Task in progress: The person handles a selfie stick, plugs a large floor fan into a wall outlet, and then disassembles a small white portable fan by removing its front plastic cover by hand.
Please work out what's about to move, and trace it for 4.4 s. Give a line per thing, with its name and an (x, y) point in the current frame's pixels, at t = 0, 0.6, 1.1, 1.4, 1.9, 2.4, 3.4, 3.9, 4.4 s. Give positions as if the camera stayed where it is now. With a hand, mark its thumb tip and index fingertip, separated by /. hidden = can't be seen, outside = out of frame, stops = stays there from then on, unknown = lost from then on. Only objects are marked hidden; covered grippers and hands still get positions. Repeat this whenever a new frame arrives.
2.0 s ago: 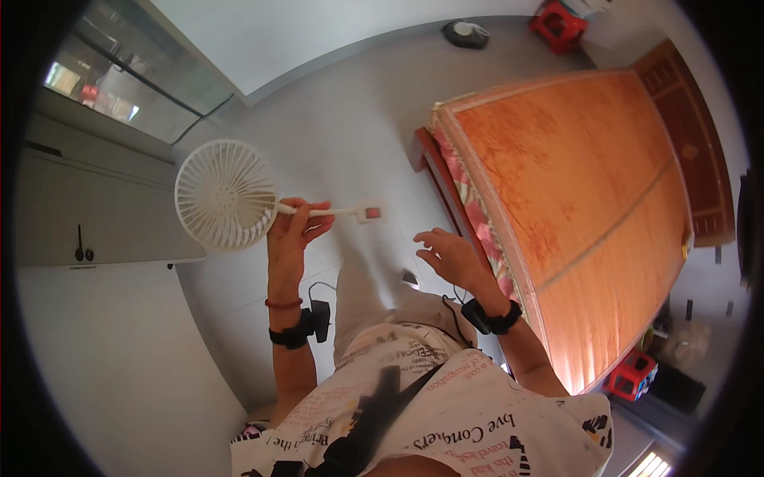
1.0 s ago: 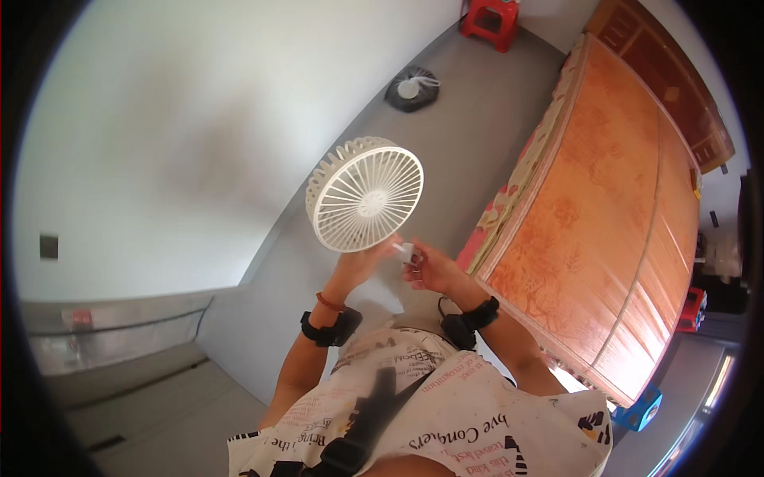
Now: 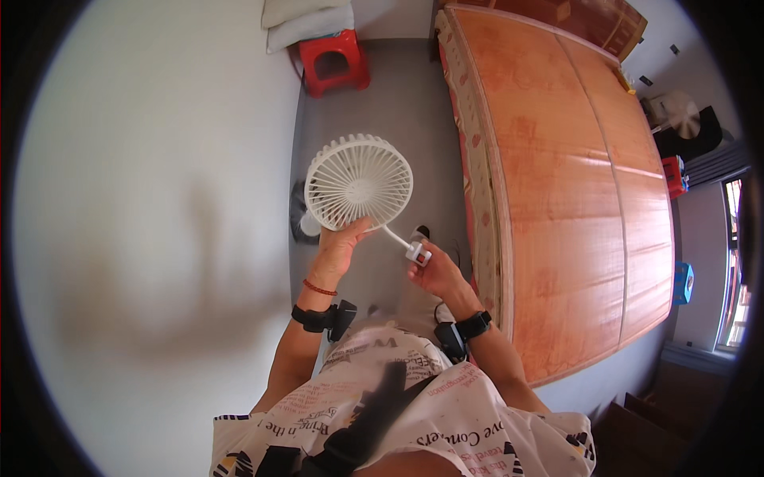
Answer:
small white portable fan: (361, 187) (394, 55) (438, 31) (431, 15) outside (475, 2) (504, 32) stops
left hand: (362, 220)/(361, 198) (397, 60)/(392, 56) (431, 7)/(434, 3) outside outside outside/(499, 4) (500, 15)/(503, 21) stops
right hand: (426, 240)/(418, 248) (440, 117)/(432, 125) (443, 51)/(433, 57) (472, 34)/(458, 33) (499, 24)/(489, 21) (515, 31)/(506, 26) (490, 46)/(484, 46) (523, 47)/(509, 47) (509, 57)/(498, 51)

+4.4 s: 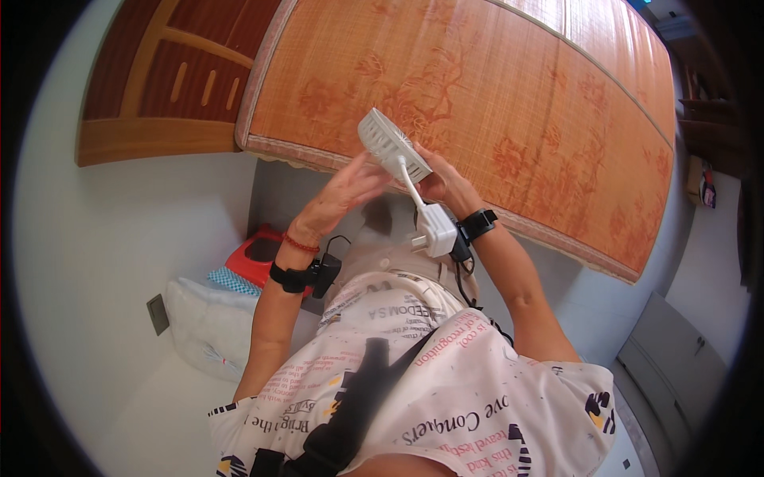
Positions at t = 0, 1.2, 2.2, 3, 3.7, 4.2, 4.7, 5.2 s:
small white portable fan: (395, 148) (397, 138) (391, 138) (386, 139) (381, 140) (389, 143) (393, 132) (480, 139)
left hand: (380, 178)/(383, 151) (358, 226)/(361, 179) (366, 178)/(366, 158) (356, 151)/(379, 156) (366, 170)/(386, 168) (355, 148)/(382, 165) (364, 142)/(383, 156) (454, 145)/(456, 152)
right hand: (417, 141)/(399, 151) (437, 126)/(418, 128) (460, 136)/(433, 120) (430, 158)/(423, 126) (416, 186)/(424, 138) (424, 177)/(411, 153) (438, 169)/(436, 145) (525, 190)/(523, 173)

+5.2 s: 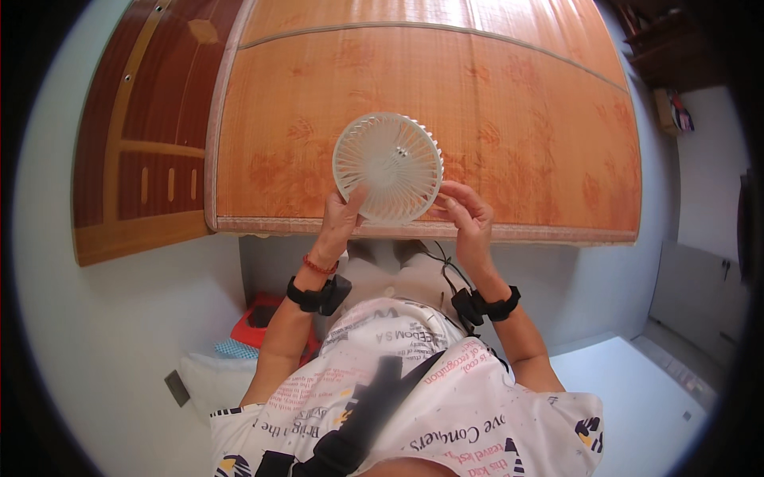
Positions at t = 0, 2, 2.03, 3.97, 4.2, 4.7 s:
small white portable fan: (387, 168) (625, 258) (628, 257) (684, 169) (682, 148) (679, 109)
left hand: (363, 183)/(374, 187) (617, 248)/(616, 254) (620, 247)/(620, 253) (681, 171)/(679, 174) (680, 148)/(678, 152) (677, 111)/(678, 116)
right hand: (446, 201)/(440, 184) (620, 287)/(621, 281) (622, 286)/(624, 282) (689, 188)/(686, 185) (689, 160)/(686, 157) (687, 119)/(684, 118)

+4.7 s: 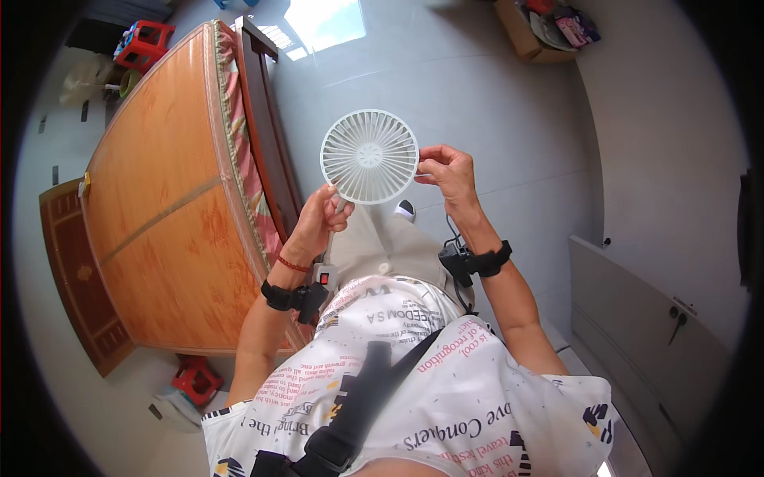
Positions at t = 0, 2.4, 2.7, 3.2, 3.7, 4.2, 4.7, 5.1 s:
small white portable fan: (369, 157) outside outside outside outside (169, 29) (162, 33) (144, 34)
left hand: (333, 186)/(340, 195) outside outside outside (144, 12)/(158, 12) (160, 30)/(171, 33) (160, 36)/(168, 34) (151, 40)/(154, 40)
right hand: (421, 161)/(417, 155) outside outside outside outside (161, 9)/(167, 4) (148, 28)/(169, 13) (143, 42)/(156, 21)

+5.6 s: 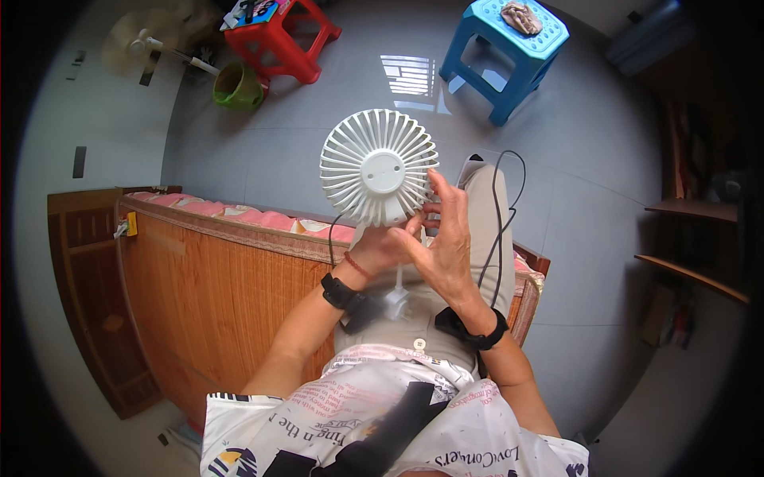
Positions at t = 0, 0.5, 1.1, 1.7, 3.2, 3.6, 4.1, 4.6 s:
small white portable fan: (380, 169) (382, 168) (395, 169) (420, 177) (431, 177) (415, 173) (405, 174) (409, 178)
left hand: (414, 240)/(420, 222) (414, 234)/(421, 227) (405, 201)/(425, 211) (408, 202)/(426, 224) (408, 201)/(426, 220) (376, 184)/(410, 177) (357, 175)/(385, 167) (362, 175)/(390, 170)
right hand: (395, 233)/(433, 173) (405, 230)/(441, 171) (418, 229)/(438, 174) (439, 199)/(448, 163) (448, 196)/(453, 164) (431, 197)/(453, 168) (443, 190)/(474, 159) (443, 189)/(455, 167)

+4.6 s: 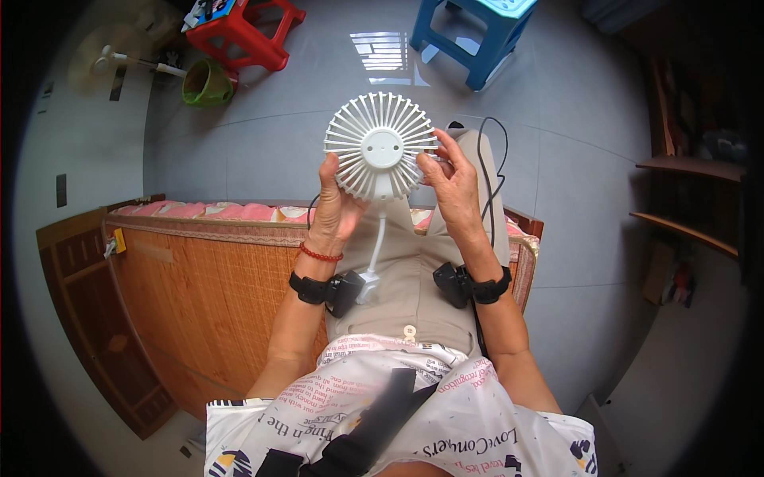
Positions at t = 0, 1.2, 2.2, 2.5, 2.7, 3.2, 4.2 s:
left hand: (330, 152)/(362, 143) (367, 183)/(383, 158) (338, 164)/(361, 150) (337, 163)/(361, 149) (336, 161)/(360, 150) (337, 156)/(364, 157) (354, 164)/(370, 156)
right hand: (419, 156)/(431, 132) (443, 156)/(434, 128) (436, 158)/(437, 134) (439, 160)/(440, 136) (437, 159)/(442, 136) (433, 158)/(441, 138) (433, 156)/(435, 147)

